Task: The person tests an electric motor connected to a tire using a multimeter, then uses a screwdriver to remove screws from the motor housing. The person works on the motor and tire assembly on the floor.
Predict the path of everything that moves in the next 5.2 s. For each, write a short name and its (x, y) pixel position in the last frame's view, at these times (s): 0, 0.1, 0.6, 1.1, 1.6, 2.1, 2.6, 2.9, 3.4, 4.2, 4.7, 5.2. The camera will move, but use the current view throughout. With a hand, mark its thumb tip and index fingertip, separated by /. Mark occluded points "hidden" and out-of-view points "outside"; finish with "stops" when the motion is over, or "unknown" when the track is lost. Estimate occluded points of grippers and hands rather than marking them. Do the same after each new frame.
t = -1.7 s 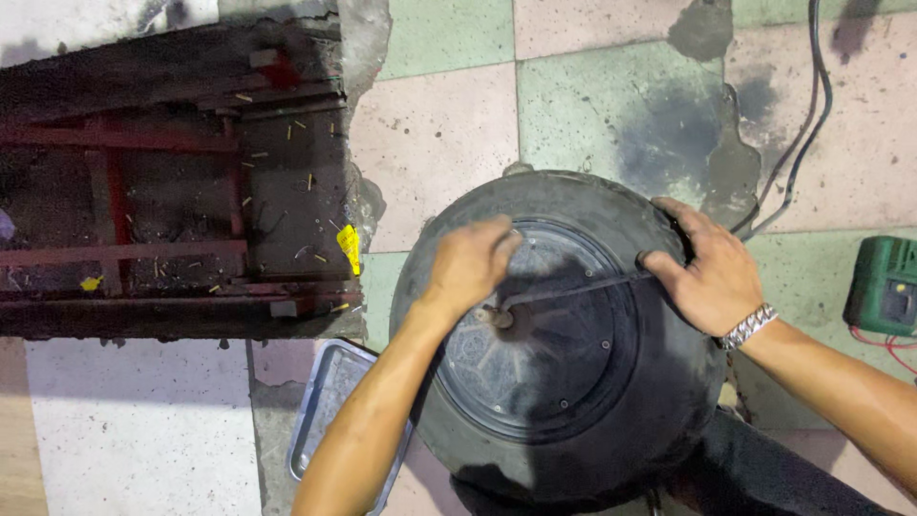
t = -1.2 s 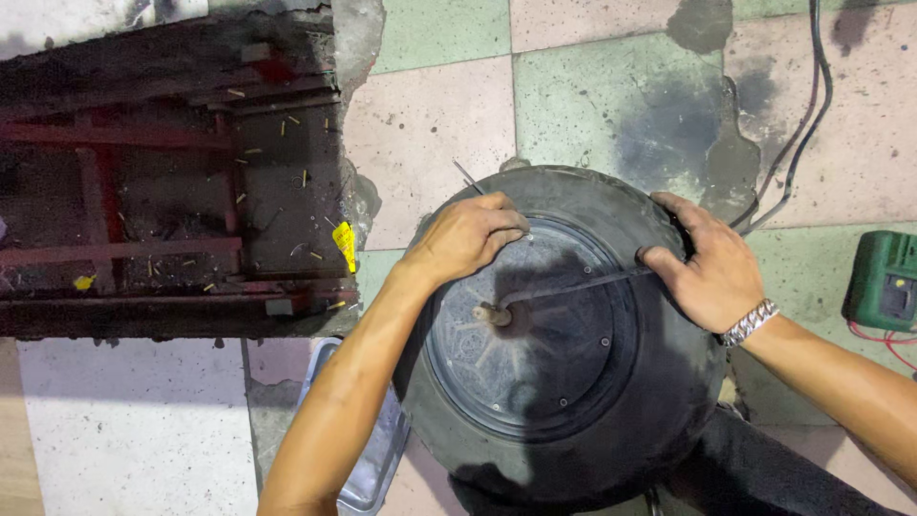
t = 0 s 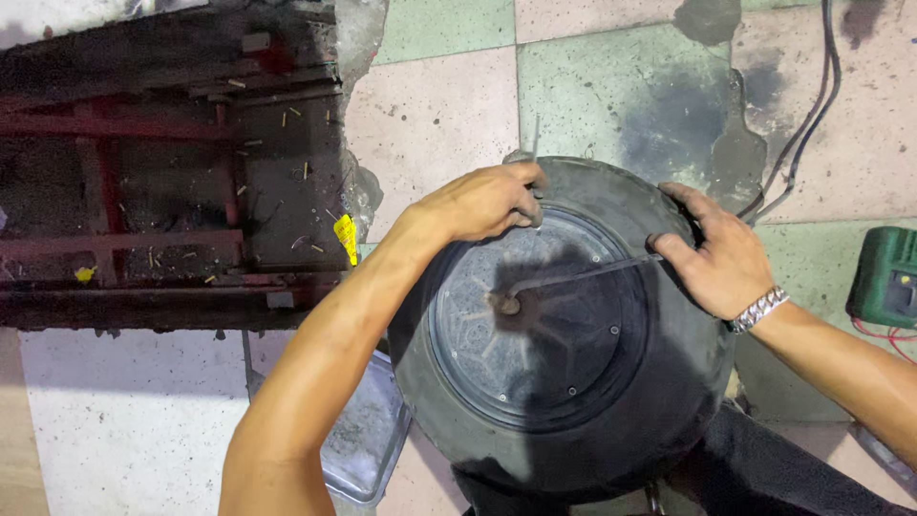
black tire with hub motor: (556, 324) (558, 324) (560, 323) (559, 325) (561, 328) (558, 326) (560, 325) (561, 322) (571, 318) (571, 305) (579, 309) (578, 310)
metal hex key: (536, 161) (528, 167) (531, 203) (493, 210) (457, 216) (423, 223) (443, 201) (459, 228) (467, 240) (478, 282) (484, 307) (445, 291)
left hand: (527, 225)/(536, 222) (530, 225)/(540, 221) (535, 226)/(528, 191) (537, 237)/(514, 249) (516, 220)/(509, 206) (468, 246)/(470, 238) (469, 248)/(477, 240) (473, 248)/(462, 225) (475, 251)/(455, 232) (483, 252)/(466, 255) (486, 239)/(478, 242) (451, 301)/(453, 292)
right hand: (657, 241)/(669, 187) (658, 240)/(671, 185) (662, 238)/(674, 184) (656, 251)/(671, 192) (658, 251)/(674, 192) (659, 252)/(674, 193) (661, 250)/(675, 192) (663, 245)/(677, 187) (663, 227)/(676, 171) (659, 223)/(674, 180) (673, 219)/(688, 176) (681, 221)/(699, 175)

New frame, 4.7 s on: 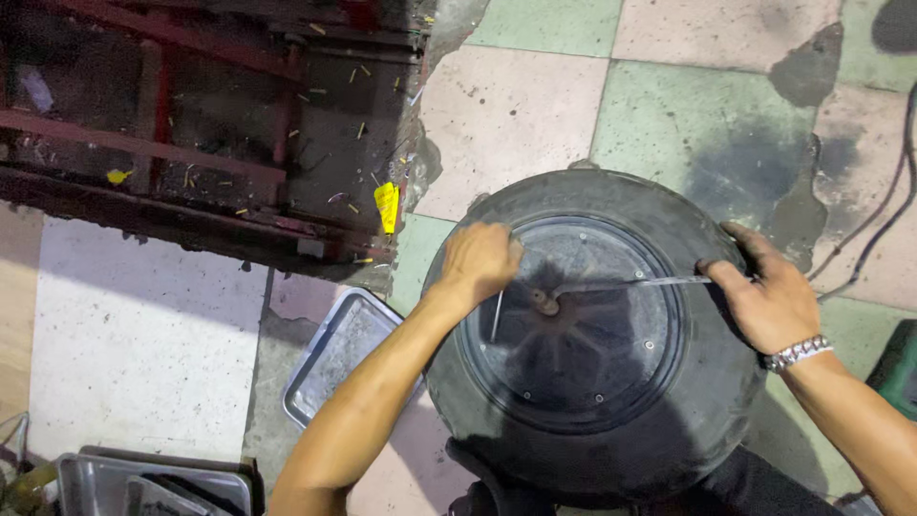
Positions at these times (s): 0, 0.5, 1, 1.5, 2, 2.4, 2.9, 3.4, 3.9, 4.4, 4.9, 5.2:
black tire with hub motor: (590, 330) (590, 331) (593, 331) (595, 326) (599, 319) (600, 319) (593, 319) (587, 318) (579, 321) (583, 304) (579, 301) (580, 294)
metal hex key: (499, 305) (467, 280) (471, 287) (464, 271) (465, 272) (487, 301) (513, 336) (531, 317) hidden hidden hidden hidden
left hand: (518, 240)/(507, 242) (472, 291)/(474, 283) (468, 289)/(475, 285) (475, 292)/(466, 262) (471, 278)/(430, 260) (470, 295)/(435, 293) (488, 268)/(477, 286) (481, 273)/(492, 289) (455, 326)/(449, 322) (471, 339)/(473, 330) (452, 326)/(466, 319) (455, 323)/(469, 313)
right hand: (707, 265)/(730, 228) (714, 269)/(741, 229) (716, 270)/(743, 230) (716, 263)/(743, 226) (746, 252)/(726, 255) (744, 248)/(723, 248) (741, 250)/(721, 251) (726, 251)/(713, 253) (712, 251)/(703, 252) (722, 233)/(703, 235) (710, 226)/(697, 231) (710, 220)/(695, 224)

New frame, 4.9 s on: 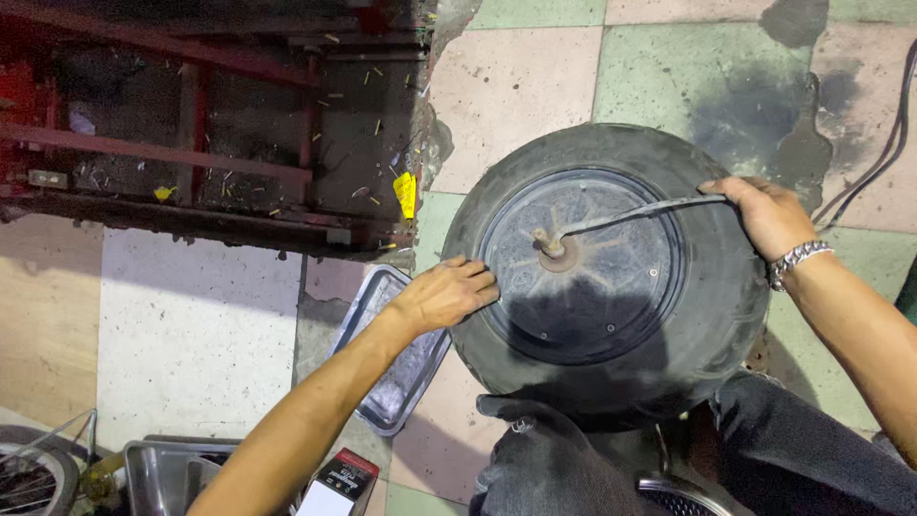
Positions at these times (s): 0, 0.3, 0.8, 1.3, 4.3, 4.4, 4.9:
black tire with hub motor: (598, 272) (598, 265) (605, 259) (608, 262) (619, 227) (614, 229) (596, 238)
metal hex key: hidden hidden (485, 280) (501, 308) (495, 413) (482, 398) (491, 314)
left hand: (475, 304)/(489, 296) (478, 303)/(491, 293) (502, 295)/(477, 258) (509, 313)/(497, 327) (516, 378)/(511, 369) (505, 365)/(501, 356) (519, 311)/(512, 302)
right hand: (721, 183)/(710, 192) (721, 178)/(707, 185) (731, 167)/(716, 175) (737, 174)/(718, 177) (742, 139)/(759, 108) (684, 181)/(701, 137) (574, 232)/(584, 182)

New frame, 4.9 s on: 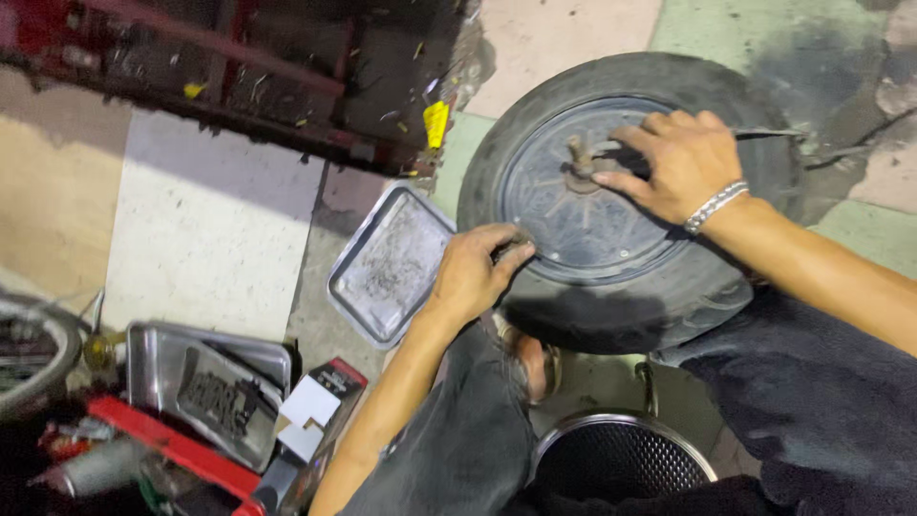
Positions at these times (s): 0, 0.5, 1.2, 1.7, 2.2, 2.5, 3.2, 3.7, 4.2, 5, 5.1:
metal hex key: (502, 251) hidden hidden hidden hidden (500, 271) (539, 231) (550, 235) (555, 244) stops
left hand: (530, 251)/(525, 243) (539, 265)/(541, 254) (557, 262)/(552, 255) (553, 244)/(530, 264) (567, 224)/(543, 246) (559, 230)/(535, 257) (541, 232)/(516, 263) (555, 238)/(521, 266) (503, 239)/(513, 244) (495, 192)/(510, 196) (493, 196)/(507, 202)
right hand: (599, 185)/(618, 135) (593, 191)/(614, 148) (573, 186)/(599, 156) (567, 172)/(580, 144) (581, 154)/(597, 125) (579, 157)/(591, 128) (570, 152)/(584, 121) (569, 152)/(583, 121) (514, 326)/(492, 287) (523, 328)/(522, 319) (525, 331)/(524, 324)

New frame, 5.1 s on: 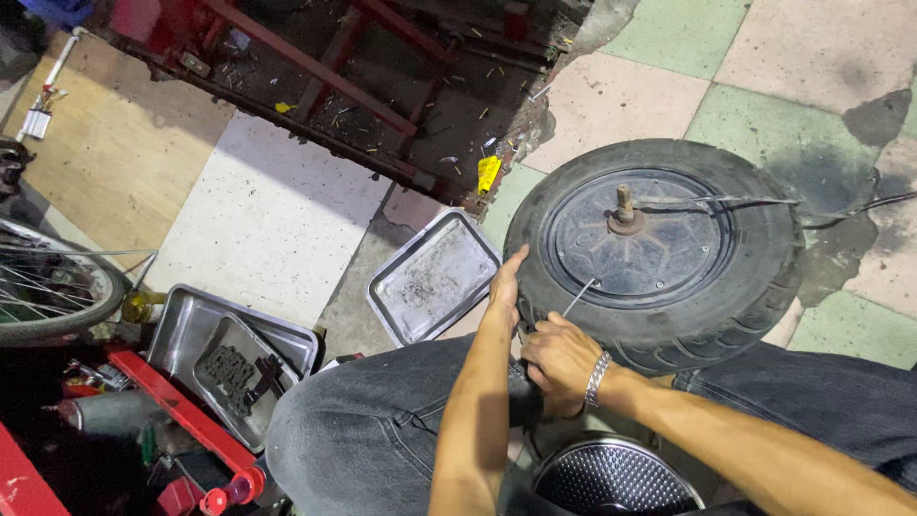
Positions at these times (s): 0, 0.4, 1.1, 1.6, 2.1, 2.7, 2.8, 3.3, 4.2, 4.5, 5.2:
metal hex key: (575, 301) (584, 311) (619, 304) (673, 253) (646, 231) (698, 225) (689, 243) (658, 256) (633, 227) (629, 228) (642, 244)
left hand: (525, 243)/(534, 253) (526, 257)/(528, 267) (522, 252)/(529, 259) (526, 242)/(531, 248) (537, 245)/(537, 252) (536, 243)/(530, 257) (534, 242)/(530, 256) (525, 244)/(517, 259) (633, 273)/(633, 255) (638, 266)/(631, 258) (648, 269)/(645, 259)
right hand: (534, 371)/(534, 364) (551, 391)/(555, 383) (636, 379)/(638, 356) (594, 277)/(590, 266) (645, 244)/(647, 234) (708, 217)/(702, 195) (707, 218)/(698, 197) (671, 245)/(644, 219) (621, 201)/(607, 217) (616, 202)/(620, 205) (624, 196)/(613, 202)

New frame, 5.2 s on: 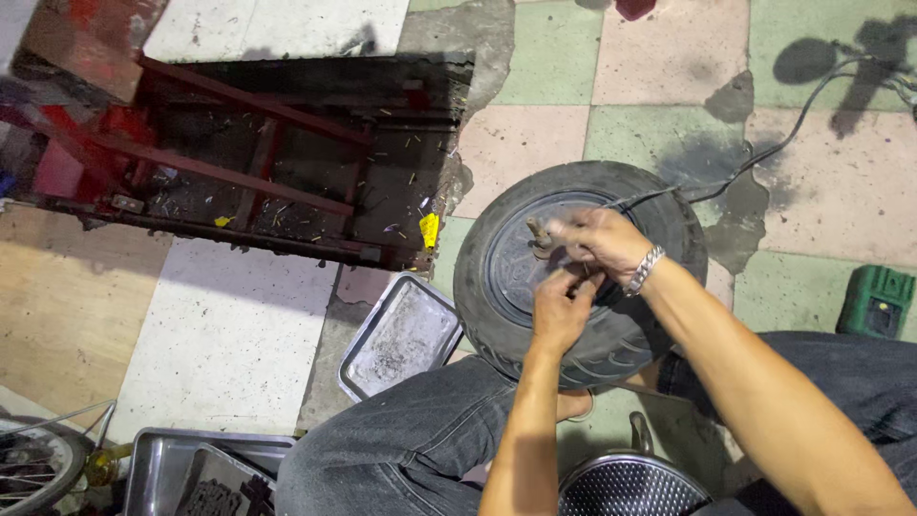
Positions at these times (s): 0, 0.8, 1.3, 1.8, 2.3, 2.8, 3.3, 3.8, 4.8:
metal hex key: (582, 258) (571, 252) (576, 259) (581, 235) (586, 241) (589, 261) (581, 259) (576, 260) (590, 229)
left hand: (596, 279)/(591, 270) (596, 274)/(593, 273) (591, 273)/(586, 259) (603, 268)/(600, 265) (608, 273)/(599, 263) (591, 279)/(582, 267) (587, 282)/(578, 270) (590, 282)/(584, 271) (439, 346)/(445, 338)
right hand: (551, 220)/(545, 227) (543, 232)/(545, 233) (569, 241)/(572, 228) (559, 219)/(562, 230) (576, 214)/(573, 218) (576, 261)/(579, 250) (570, 262)/(567, 246) (569, 261)/(558, 240) (587, 247)/(591, 238)

